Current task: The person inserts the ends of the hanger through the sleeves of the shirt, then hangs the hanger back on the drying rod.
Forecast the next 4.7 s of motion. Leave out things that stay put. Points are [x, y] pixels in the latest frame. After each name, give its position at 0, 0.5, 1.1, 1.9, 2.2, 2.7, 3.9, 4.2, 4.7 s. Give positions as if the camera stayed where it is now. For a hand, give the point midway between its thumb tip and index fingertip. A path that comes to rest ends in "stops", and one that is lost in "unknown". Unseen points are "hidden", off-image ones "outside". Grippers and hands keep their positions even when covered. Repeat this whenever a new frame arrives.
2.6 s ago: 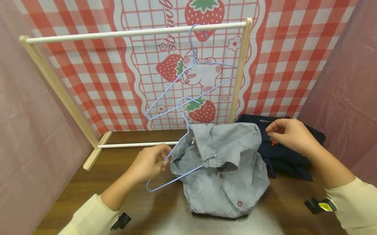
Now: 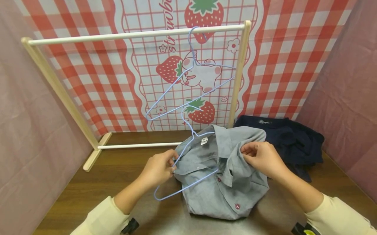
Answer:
light blue wire hanger: [200, 149] [201, 151] [200, 151] [199, 150] [197, 151] [190, 149] [200, 148] [202, 148] [203, 148]
left hand: [179, 163] [181, 165] [180, 167] [175, 163] [172, 162] [165, 159] [177, 165] stops
right hand: [245, 154] [240, 159] [249, 156] [247, 133] [250, 132] [249, 135] [227, 140] [227, 137] [235, 138]

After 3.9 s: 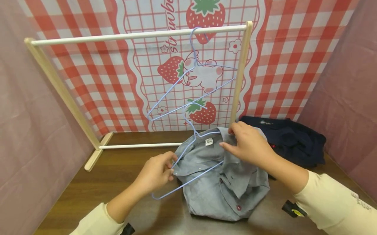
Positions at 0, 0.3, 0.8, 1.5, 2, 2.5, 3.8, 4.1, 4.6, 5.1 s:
grey button-up shirt: [224, 175] [223, 175] [224, 175] [228, 175] [226, 174] [228, 172] [227, 173] [227, 171] [225, 166] [224, 166]
light blue wire hanger: [201, 148] [203, 148] [204, 149] [208, 151] [206, 153] [204, 151] [202, 152] [198, 151] [189, 144] [190, 142]
left hand: [178, 165] [180, 166] [181, 167] [184, 163] [182, 165] [180, 163] [178, 164] [174, 164] [168, 160] [169, 160]
right hand: [229, 140] [228, 137] [236, 139] [219, 150] [228, 138] [254, 124] [262, 134] [268, 128] [280, 137] [276, 155]

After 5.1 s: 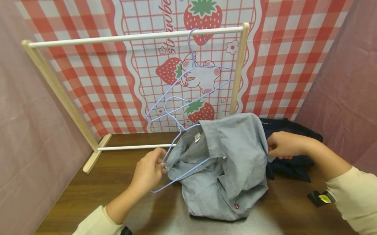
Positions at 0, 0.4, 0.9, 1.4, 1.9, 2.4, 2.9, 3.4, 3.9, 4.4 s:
grey button-up shirt: [223, 166] [224, 166] [224, 166] [224, 167] [225, 167] [224, 170] [224, 170] [224, 171] [226, 172] [229, 171]
light blue wire hanger: [188, 142] [190, 144] [188, 145] [190, 143] [193, 142] [196, 142] [198, 143] [201, 145] [207, 143] [216, 141]
left hand: [168, 160] [170, 161] [168, 162] [170, 161] [171, 158] [171, 156] [172, 156] [176, 159] [176, 156] [179, 158]
right hand: [273, 154] [265, 124] [264, 125] [264, 130] [249, 123] [217, 127] [213, 129] [213, 132] [218, 130] [226, 128]

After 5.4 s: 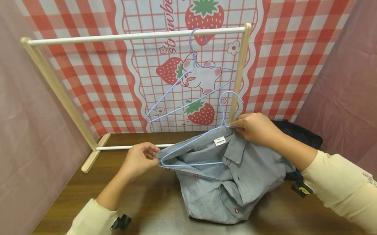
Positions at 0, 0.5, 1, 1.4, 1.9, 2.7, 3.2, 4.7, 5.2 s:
grey button-up shirt: [229, 173] [223, 175] [225, 171] [220, 159] [221, 160] [226, 165] [230, 168] [218, 172] [218, 175]
light blue wire hanger: [224, 138] [219, 142] [224, 136] [227, 120] [227, 120] [234, 133] [241, 137] [221, 139] [211, 142]
left hand: [162, 156] [173, 146] [195, 142] [210, 146] [212, 150] [169, 136] [169, 141] [191, 139] [185, 143]
right hand: [236, 128] [232, 132] [233, 124] [238, 110] [238, 111] [246, 127] [252, 130] [232, 131] [234, 136]

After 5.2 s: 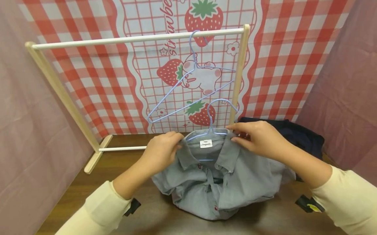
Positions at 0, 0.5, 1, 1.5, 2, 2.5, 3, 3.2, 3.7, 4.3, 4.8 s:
grey button-up shirt: [218, 174] [214, 173] [212, 173] [208, 171] [190, 170] [173, 171] [161, 172] [156, 172] [143, 172] [131, 171] [128, 164]
light blue wire hanger: [211, 142] [206, 140] [200, 142] [184, 140] [162, 136] [142, 137] [131, 138] [127, 138] [116, 138] [109, 132] [108, 121]
left hand: [185, 143] [182, 143] [174, 148] [159, 144] [138, 140] [118, 142] [106, 143] [102, 142] [91, 144] [85, 139] [82, 128]
right hand: [233, 136] [244, 138] [240, 137] [248, 127] [258, 122] [251, 119] [241, 109] [238, 103] [238, 95] stops

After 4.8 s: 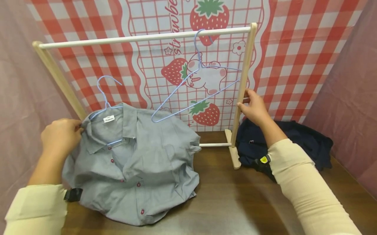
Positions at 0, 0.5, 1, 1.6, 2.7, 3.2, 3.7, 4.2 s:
grey button-up shirt: [132, 163] [132, 151] [131, 133] [136, 129] [139, 136] stops
light blue wire hanger: [112, 120] [110, 106] [101, 82] [108, 78] [117, 87] stops
left hand: [87, 127] [84, 115] [72, 96] [81, 90] [89, 95] [109, 115] [146, 136] [184, 149]
right hand: [242, 97] [242, 97] [242, 97] [242, 98] [243, 97] [248, 110] [255, 128] [270, 139]

